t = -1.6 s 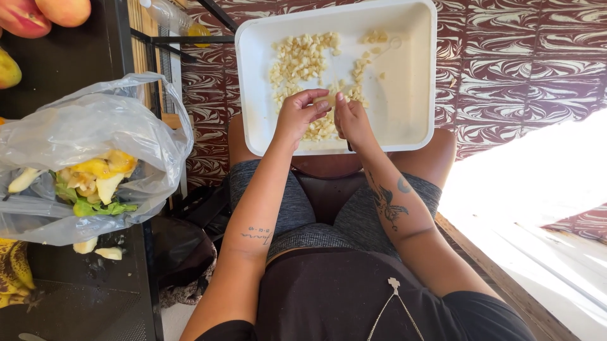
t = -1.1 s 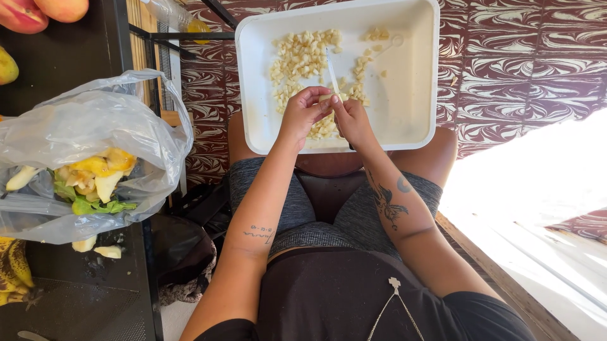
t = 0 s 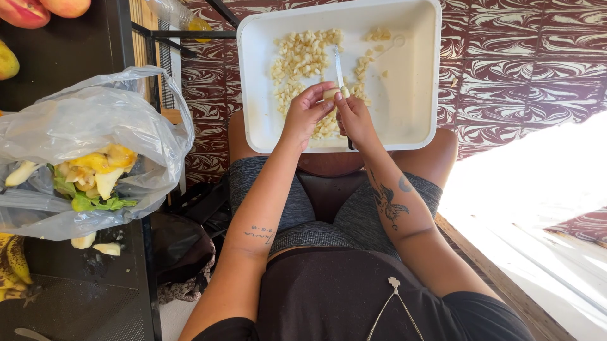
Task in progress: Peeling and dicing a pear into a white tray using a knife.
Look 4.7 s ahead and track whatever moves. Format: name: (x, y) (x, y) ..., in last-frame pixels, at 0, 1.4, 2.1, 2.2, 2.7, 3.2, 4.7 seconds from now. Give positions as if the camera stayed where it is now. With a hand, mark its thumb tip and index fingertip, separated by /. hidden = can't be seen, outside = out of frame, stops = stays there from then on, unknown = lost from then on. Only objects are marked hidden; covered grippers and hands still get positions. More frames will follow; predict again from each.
right hand: (339, 92)/(333, 109) (344, 93)/(342, 109) (335, 93)/(333, 116) (335, 94)/(334, 117) (344, 87)/(342, 116) (351, 87)/(340, 116) (337, 91)/(338, 121)

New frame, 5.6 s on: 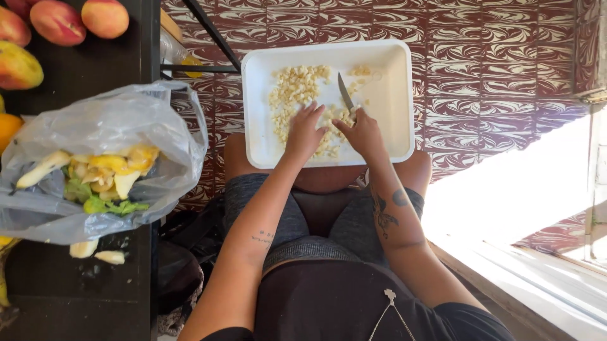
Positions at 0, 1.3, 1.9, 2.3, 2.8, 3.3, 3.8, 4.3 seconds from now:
paring knife with dark handle: (350, 107) (331, 136) (332, 141) (326, 136) (340, 120) (324, 148) (321, 144) (316, 147)
peeled pear wedge: (111, 257) hidden (116, 256) (101, 265) (201, 220) (304, 122) (312, 128) (307, 133)
left hand: (328, 128)/(325, 108) (103, 290)/(101, 286) (115, 269)/(101, 264) (104, 271)/(89, 268) (205, 230)/(207, 217) (293, 109)/(309, 113) (301, 115)/(316, 118) (292, 118)/(312, 122)
right hand: (335, 122)/(352, 121) (327, 146)/(328, 120) (325, 151)/(331, 126) (318, 148)/(324, 127) (338, 135)/(339, 128) (323, 153)/(328, 151) (323, 156)/(328, 152) (317, 158)/(322, 158)

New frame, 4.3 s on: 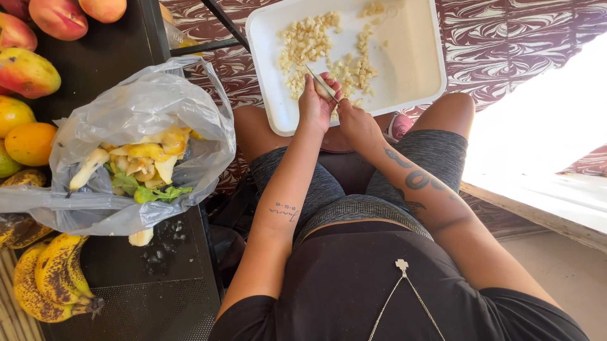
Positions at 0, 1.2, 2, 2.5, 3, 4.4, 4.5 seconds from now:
paring knife with dark handle: (336, 100) (336, 90) (351, 67) (342, 66) (346, 64) (348, 52) (351, 53)
peeled pear wedge: (323, 88) (321, 86) (318, 70) (317, 69) (317, 69) (318, 72) (324, 71)
left hand: (306, 75)/(327, 74) (299, 68)/(327, 74) (333, 69)/(329, 68) (330, 65)/(328, 63) (330, 65)/(328, 63) (324, 75)/(318, 70) (326, 77)/(324, 68)
right hand: (339, 112)/(344, 111) (336, 104)/(342, 104) (357, 72)/(350, 70) (337, 54)/(344, 82) (341, 49)/(344, 76) (353, 53)/(344, 66) (350, 55)/(350, 67)

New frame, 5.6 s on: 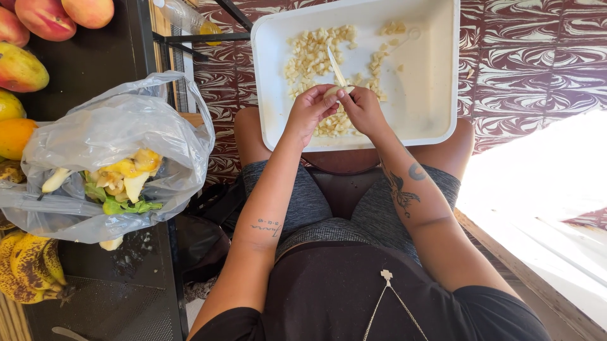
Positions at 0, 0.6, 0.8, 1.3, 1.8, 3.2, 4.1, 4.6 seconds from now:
paring knife with dark handle: (344, 86) (345, 84) (344, 89) (347, 80) (343, 87) (342, 85) (348, 84) (361, 98)
left hand: (337, 95)/(336, 86) (338, 96)/(338, 85) (339, 96)/(340, 87) (334, 94)/(336, 84) (333, 92)/(335, 86) (336, 94)/(336, 88) (330, 112)/(337, 97) (247, 199)/(239, 185)
right hand: (339, 89)/(348, 110) (339, 90)/(348, 106) (337, 90)/(340, 110) (345, 85)/(344, 102) (334, 95)/(341, 109) (335, 94)/(339, 107) (337, 105)/(352, 103) (352, 106)/(363, 102)

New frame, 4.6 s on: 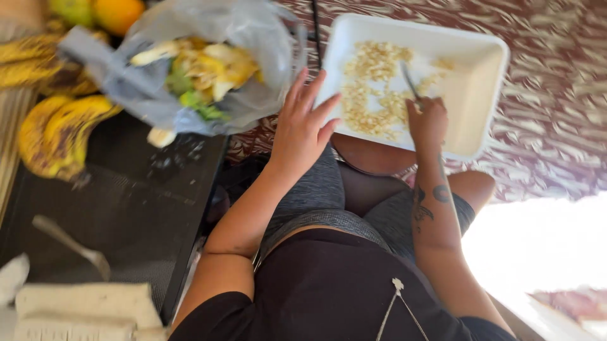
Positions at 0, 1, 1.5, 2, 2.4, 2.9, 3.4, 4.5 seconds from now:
paring knife with dark handle: (417, 98) (409, 104) (407, 96) (395, 115) (388, 113) (385, 113) stops
peeled pear wedge: (161, 137) (149, 121) (270, 114) (378, 88) (382, 91) (382, 93) stops
left hand: (335, 118)/(338, 101) (151, 133)/(139, 121) (271, 103)/(282, 92) (371, 66)/(386, 76) (377, 68)/(392, 80) (375, 69)/(392, 79) (368, 69)/(387, 79) (363, 72)/(388, 81)
right hand: (408, 101)/(417, 103) (397, 106)/(402, 113) (401, 107)/(399, 102) (392, 123)/(395, 125) (384, 132)/(389, 125) (386, 133)/(392, 116) (384, 134)/(389, 120) (382, 134)/(384, 119)

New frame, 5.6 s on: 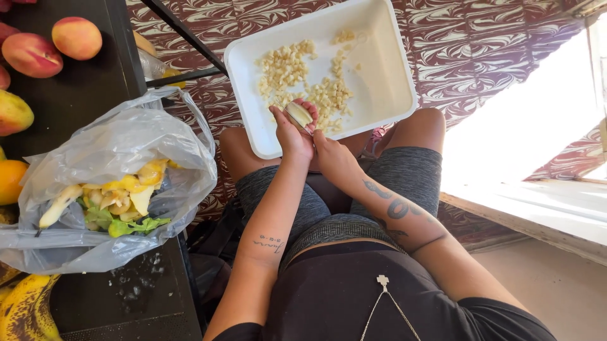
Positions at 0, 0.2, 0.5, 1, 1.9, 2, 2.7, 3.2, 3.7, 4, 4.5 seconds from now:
paring knife with dark handle: (310, 134) (308, 135) (311, 138) (329, 112) (332, 90) (334, 88) (338, 85) (337, 85) (340, 83) (341, 81) (347, 78)
peeled pear wedge: (299, 115) (298, 119) (299, 116) (305, 126) (313, 108) (315, 108) (319, 105) (323, 107) stops
left hand: (269, 106)/(302, 100) (270, 108)/(301, 104) (270, 107)/(299, 104) (294, 97)/(314, 115) (318, 105)/(314, 97) (322, 108)/(315, 97) (324, 108)/(315, 95) (317, 104)/(313, 98) (323, 108)/(317, 98) (318, 107)/(314, 99) (317, 102)/(313, 95)
right hand: (325, 151)/(318, 138) (321, 154)/(314, 144) (320, 155)/(316, 146) (320, 131)/(325, 127) (323, 101)/(321, 100) (325, 100)/(324, 99) (329, 99)/(328, 97) (328, 104)/(329, 97) (330, 103)/(330, 96) (330, 102)/(331, 94) (349, 84)/(342, 85)

